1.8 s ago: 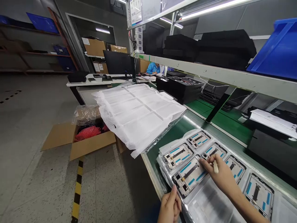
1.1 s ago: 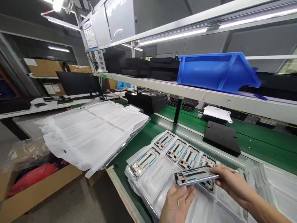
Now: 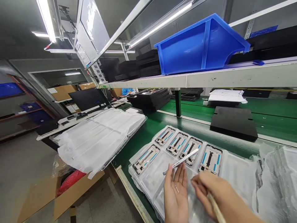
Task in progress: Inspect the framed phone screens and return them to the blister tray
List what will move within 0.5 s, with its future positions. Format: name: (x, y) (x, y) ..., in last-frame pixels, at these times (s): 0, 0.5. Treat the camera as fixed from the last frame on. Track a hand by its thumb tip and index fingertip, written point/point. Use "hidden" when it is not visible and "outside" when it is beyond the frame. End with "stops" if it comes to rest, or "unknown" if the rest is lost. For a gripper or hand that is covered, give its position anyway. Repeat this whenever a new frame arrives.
framed phone screen with blue strips: (183, 160) (196, 168)
cream-handled pick tool: (215, 208) (194, 186)
left hand: (170, 166)/(175, 164) (183, 170)/(184, 169)
right hand: (196, 182)/(204, 192) (195, 201)/(192, 206)

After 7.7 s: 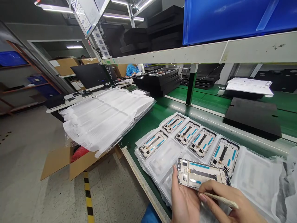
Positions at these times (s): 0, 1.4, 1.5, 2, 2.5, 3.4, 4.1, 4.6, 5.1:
cream-handled pick tool: (221, 199) (223, 206) (224, 206) (221, 208) (220, 206) (229, 197) (232, 200) stops
left hand: (174, 166)/(192, 158) (175, 167)/(190, 158) (176, 167)/(189, 158) (175, 167)/(192, 158) (176, 165)/(193, 158) (180, 166)/(198, 161) (198, 178)/(194, 162) (199, 180)/(198, 164) (199, 181)/(199, 165)
right hand: (204, 197)/(201, 200) (205, 200)/(201, 203) (205, 198)/(201, 202) (204, 198)/(200, 204) (204, 198)/(199, 203) (202, 187)/(215, 188) (203, 188)/(216, 191) (204, 194)/(211, 193) (204, 196)/(210, 194)

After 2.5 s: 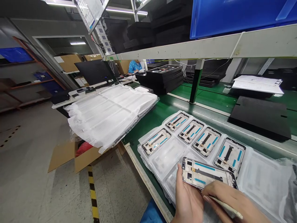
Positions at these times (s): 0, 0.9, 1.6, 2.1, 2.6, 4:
framed phone screen with blue strips: (208, 176) (208, 177) (209, 179) (208, 180) (207, 180) (201, 175)
cream-handled pick tool: (226, 208) (236, 199) (239, 202) (237, 202) (237, 202) hidden
left hand: (179, 164)/(197, 157) (185, 165)/(202, 160) (203, 178)/(198, 161) (204, 180)/(202, 164) (204, 181)/(204, 165) (176, 163)/(194, 157)
right hand: (209, 198)/(203, 203) (207, 187)/(221, 189) (208, 188)/(221, 192) (209, 194)/(216, 193) (209, 196)/(215, 195) unknown

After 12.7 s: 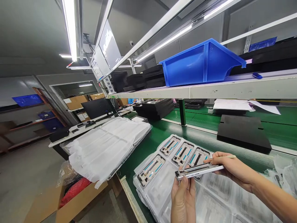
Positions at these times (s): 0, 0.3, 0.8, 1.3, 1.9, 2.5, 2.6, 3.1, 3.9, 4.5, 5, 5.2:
framed phone screen with blue strips: (200, 170) (189, 162) (192, 168) (191, 171) (189, 176) (193, 181) (194, 182) (194, 183) (189, 185) (188, 186) (193, 184) (193, 181)
cream-handled pick tool: (227, 157) (231, 154) (212, 209) (211, 214) (209, 202) (208, 210) (208, 211) (207, 209) (207, 199) (209, 200) (204, 209) (204, 211)
left hand: (183, 175)/(181, 168) (173, 166)/(174, 165) (179, 170)/(184, 169) unknown
right hand: (209, 160)/(215, 162) (214, 149)/(221, 152) (193, 191)/(197, 197) (193, 194)/(197, 202) (195, 182)/(202, 197) (193, 193)/(191, 199) (193, 194)/(190, 200) (193, 195)/(187, 198) (192, 187)/(195, 193) (187, 190)/(199, 195) (189, 197)/(194, 204) (191, 201)/(183, 201)

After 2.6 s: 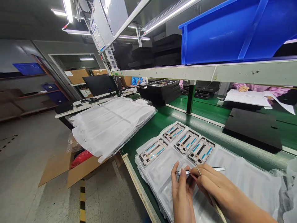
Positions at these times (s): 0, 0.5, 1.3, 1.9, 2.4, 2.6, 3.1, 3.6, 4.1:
framed phone screen with blue strips: (198, 171) (198, 172) (192, 173) (190, 174) (196, 173) (197, 170) (193, 172) (194, 170) (190, 167)
cream-handled pick tool: (215, 203) (214, 202) (214, 192) (216, 192) (208, 199) (206, 199) (214, 181) (211, 187) (206, 180)
left hand: (180, 168)/(176, 163) (181, 168)/(177, 164) (178, 168)/(176, 163) (181, 172)/(171, 160) (171, 164)/(183, 159) (173, 162)/(186, 155) (172, 163)/(187, 159) (171, 162)/(187, 157) (166, 162)/(180, 154)
right hand: (199, 185)/(195, 188) (201, 187)/(192, 187) (198, 177)/(200, 183) (192, 178)/(203, 185) (192, 184)/(197, 192) (193, 188)/(185, 186) (196, 173)/(186, 165) (190, 181)/(189, 185) (193, 182)/(188, 188)

